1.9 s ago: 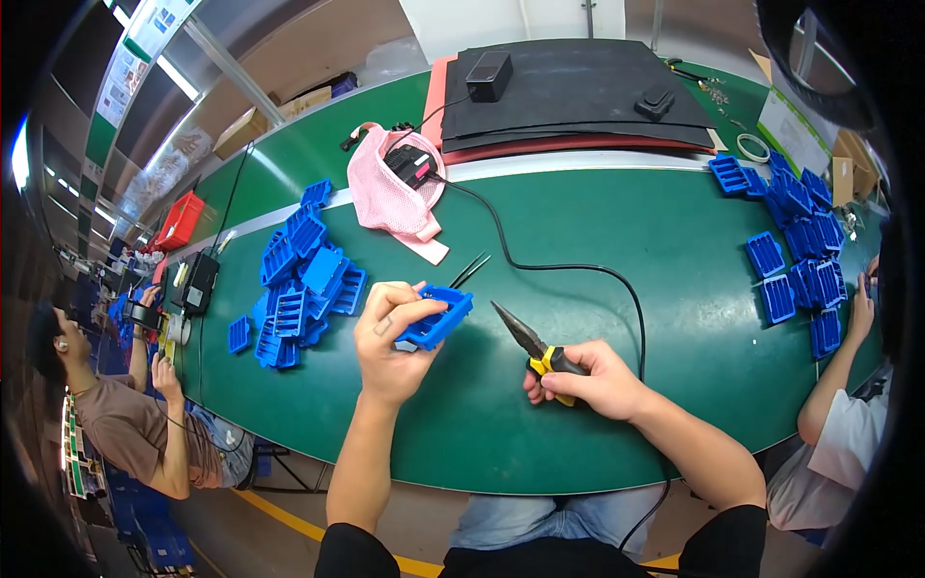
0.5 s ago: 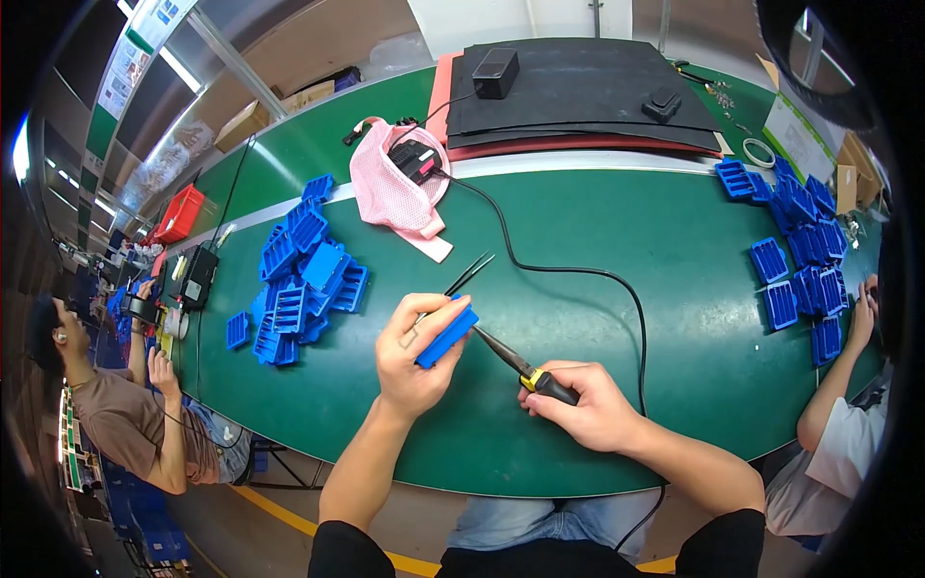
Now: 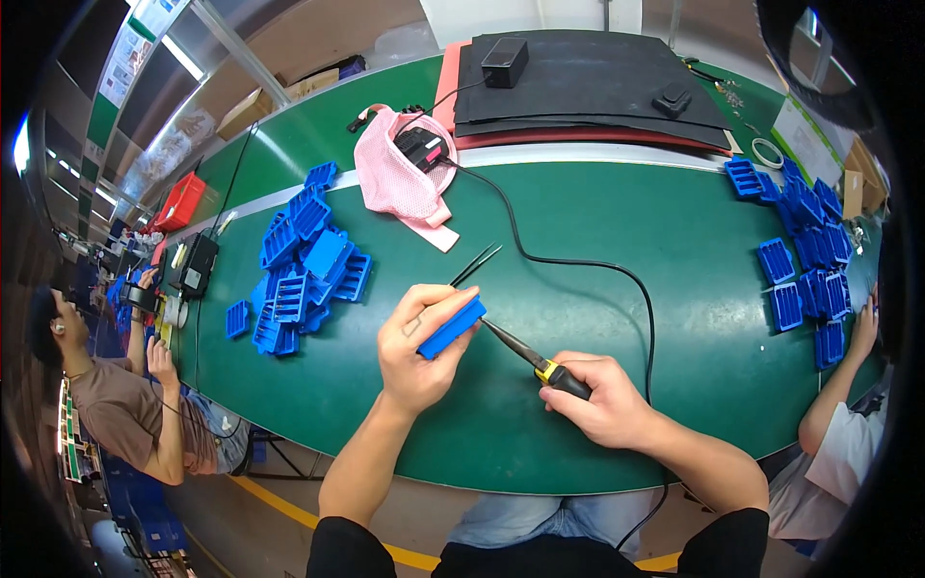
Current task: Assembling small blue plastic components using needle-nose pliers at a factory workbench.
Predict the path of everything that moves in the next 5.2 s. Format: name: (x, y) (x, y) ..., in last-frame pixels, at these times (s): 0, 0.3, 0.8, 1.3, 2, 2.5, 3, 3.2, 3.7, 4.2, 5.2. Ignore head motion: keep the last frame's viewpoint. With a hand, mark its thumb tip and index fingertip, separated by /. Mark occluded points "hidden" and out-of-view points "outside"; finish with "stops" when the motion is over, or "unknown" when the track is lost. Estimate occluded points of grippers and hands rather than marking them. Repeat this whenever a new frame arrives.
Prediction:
yellow and black needle-nose pliers: (545, 368) (547, 370) (538, 378) (536, 378) (535, 378) (535, 379) (534, 390) (533, 389) (532, 392) (534, 400) (577, 356)
blue plastic battery holder: (452, 329) (452, 329) (458, 328) (466, 327) (465, 328) (459, 327) (458, 321) (466, 324) (470, 328) (469, 333) (475, 476)
right hand: (544, 397)/(550, 398) (548, 397)/(554, 398) (544, 405)/(539, 400) (540, 405)/(537, 398) (539, 406)/(540, 401) (537, 407)/(547, 404) (538, 418)/(540, 407) (536, 417)/(540, 407) (536, 421)/(552, 415) (537, 429)/(554, 423) (698, 523)/(687, 529)

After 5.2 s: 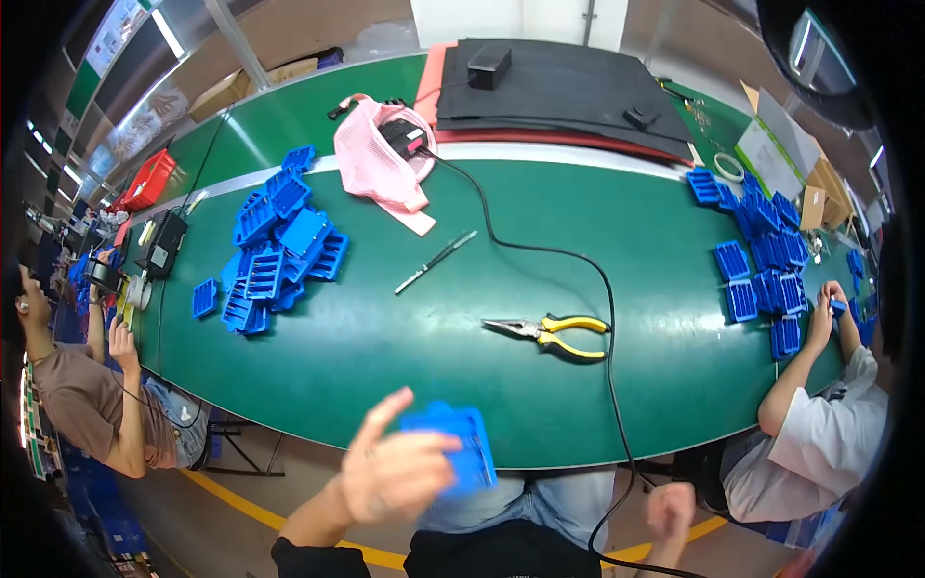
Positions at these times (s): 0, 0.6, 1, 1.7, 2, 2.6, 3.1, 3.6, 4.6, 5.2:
blue plastic battery holder: (454, 449) (533, 526) (519, 497) (519, 500) (526, 513) (516, 498) (529, 496) (529, 497) (530, 506) (535, 511)
left hand: (442, 479)/(449, 480) (500, 541)/(507, 534) (517, 517)/(507, 490) (513, 511)/(498, 476) (496, 518)/(506, 491) (501, 506)/(504, 480) (504, 508)/(527, 482) (510, 504)/(520, 479) (511, 508)/(518, 483) (520, 504)/(528, 484)
right hand: (668, 500)/(657, 507) (541, 529)/(545, 516) (525, 506)/(534, 485) (514, 523)/(521, 482) (509, 531)/(518, 494) (511, 519)/(511, 483) (529, 497)/(518, 486) (528, 499)/(522, 491) (525, 508)/(524, 489) (533, 505)/(529, 498)

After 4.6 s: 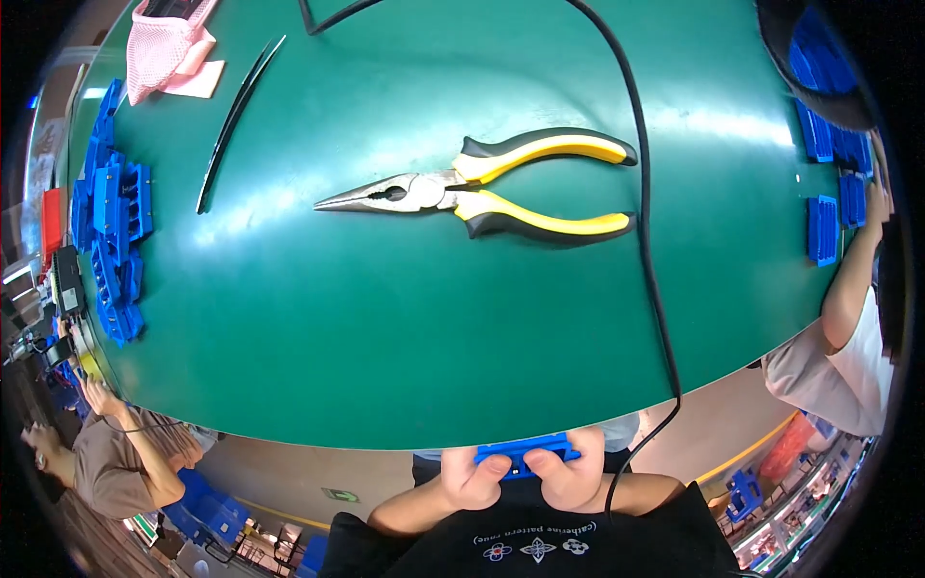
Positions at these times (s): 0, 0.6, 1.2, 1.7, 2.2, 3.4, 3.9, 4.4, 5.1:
blue plastic battery holder: (525, 455) (532, 463) (504, 492) (519, 417) (514, 417) (523, 432) (518, 438) (523, 442) (523, 447)
left hand: (497, 466)/(505, 413) (508, 459)/(519, 419) (503, 494)/(498, 470) (528, 421)/(503, 387) (508, 399)/(492, 376) (502, 444)/(497, 402) (515, 478)/(506, 409) (489, 484)/(514, 404) (494, 488)/(507, 415)
right hand: (518, 460)/(514, 427) (530, 452)/(524, 435) (614, 475)/(568, 380) (511, 468)/(508, 381) (504, 465)/(508, 390) (514, 467)/(519, 401) (516, 469)/(500, 421) (516, 459)/(506, 425) (519, 461)/(510, 423)

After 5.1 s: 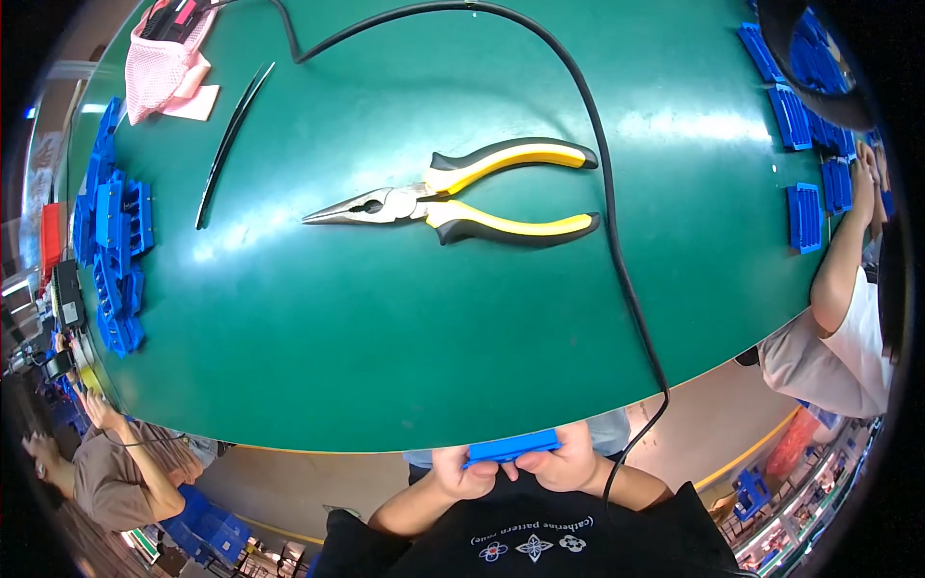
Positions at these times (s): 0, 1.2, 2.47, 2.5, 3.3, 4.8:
yellow and black needle-nose pliers: (439, 199) (439, 199) (439, 199) (439, 199) (439, 199) (329, 154)
blue plastic battery holder: (513, 448) (515, 464) (513, 460) (516, 460) (186, 411) hidden
left hand: (485, 488)/(496, 417) (472, 468)/(491, 420) (481, 435)/(509, 426) (487, 434)/(514, 427) (161, 414)/(168, 400) (776, 250)/(815, 168)
right hand: (510, 461)/(499, 425) (513, 466)/(498, 436) (517, 437)/(493, 434) (522, 435)/(498, 433) (767, 339)/(769, 330) (375, 174)/(373, 160)

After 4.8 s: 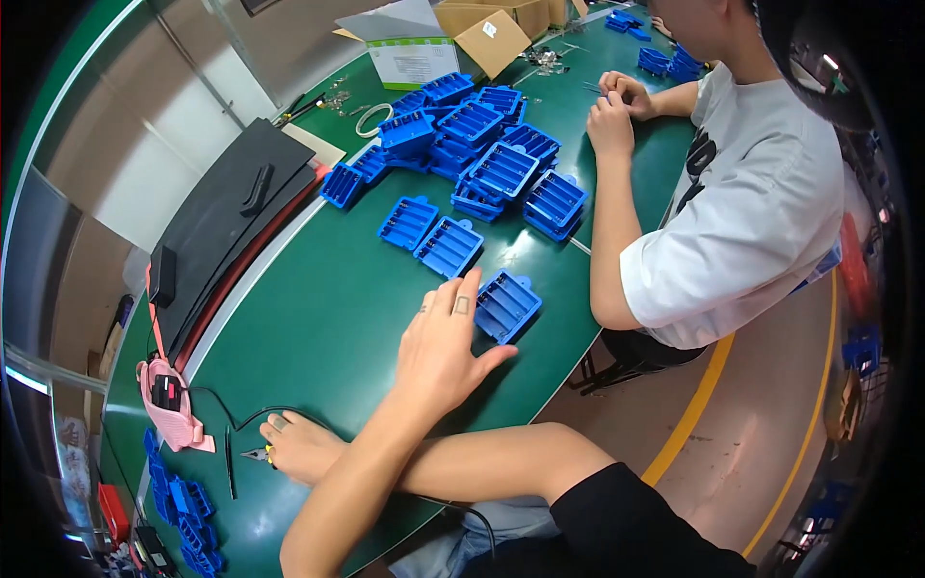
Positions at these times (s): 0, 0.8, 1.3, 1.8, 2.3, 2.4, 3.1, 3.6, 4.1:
yellow and black needle-nose pliers: (270, 455) (267, 426) (262, 436) (275, 438) (275, 441) (275, 445) (275, 451) stops
blue plastic battery holder: (506, 306) (334, 434) (268, 483) (279, 484) (281, 485) (281, 488) stops
left hand: (507, 349)/(477, 269) (369, 477)/(301, 392) (294, 509)/(237, 461) (271, 479)/(258, 456) (275, 476)/(265, 461) (274, 477)/(266, 465) (273, 478)/(268, 469) stops
right hand: (288, 459)/(287, 452) (291, 455)/(286, 437) (276, 459)/(290, 458) (291, 469)/(302, 461) (292, 472)/(298, 460) (293, 478)/(297, 462) (294, 483)/(298, 468) stops

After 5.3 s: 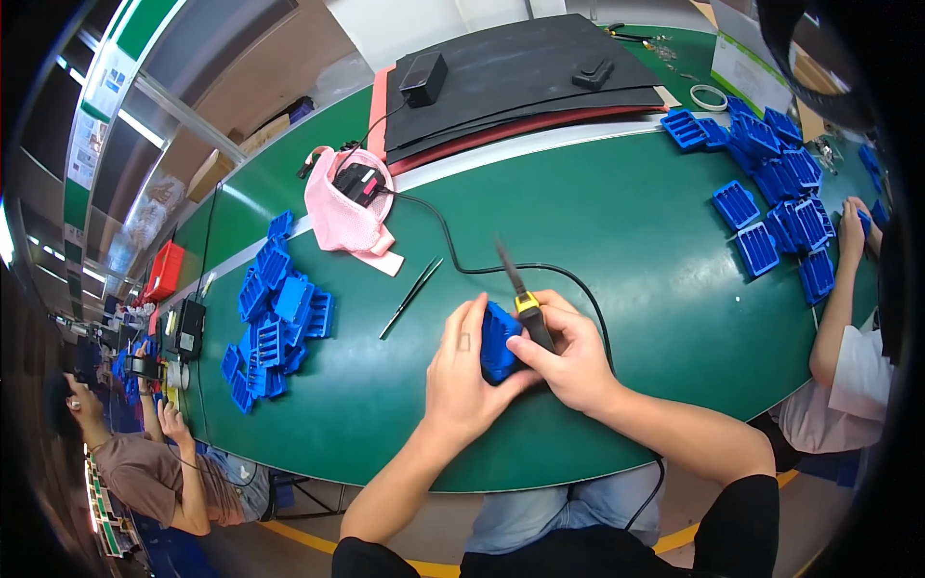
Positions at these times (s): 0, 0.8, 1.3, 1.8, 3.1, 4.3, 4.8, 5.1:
yellow and black needle-nose pliers: (526, 303) (517, 331) (505, 353) (507, 356) (505, 354) (506, 367) (505, 370) (507, 379)
blue plastic battery holder: (500, 344) (436, 319) (407, 320) (405, 320) (410, 318) (428, 322) (427, 323) (433, 312)
left hand: (523, 365)/(483, 296) (448, 332)/(452, 297) (427, 321)/(424, 291) (421, 315)/(416, 290) (427, 314)/(422, 291) (445, 320)/(434, 289) (447, 321)/(434, 291) (436, 321)/(442, 298)
right hand: (517, 342)/(521, 339) (511, 352)/(506, 357) (504, 379)/(513, 380) (506, 381)/(505, 385) (504, 380)/(516, 390) (509, 393)/(505, 388) (504, 396)/(514, 402) (505, 402)/(520, 411)

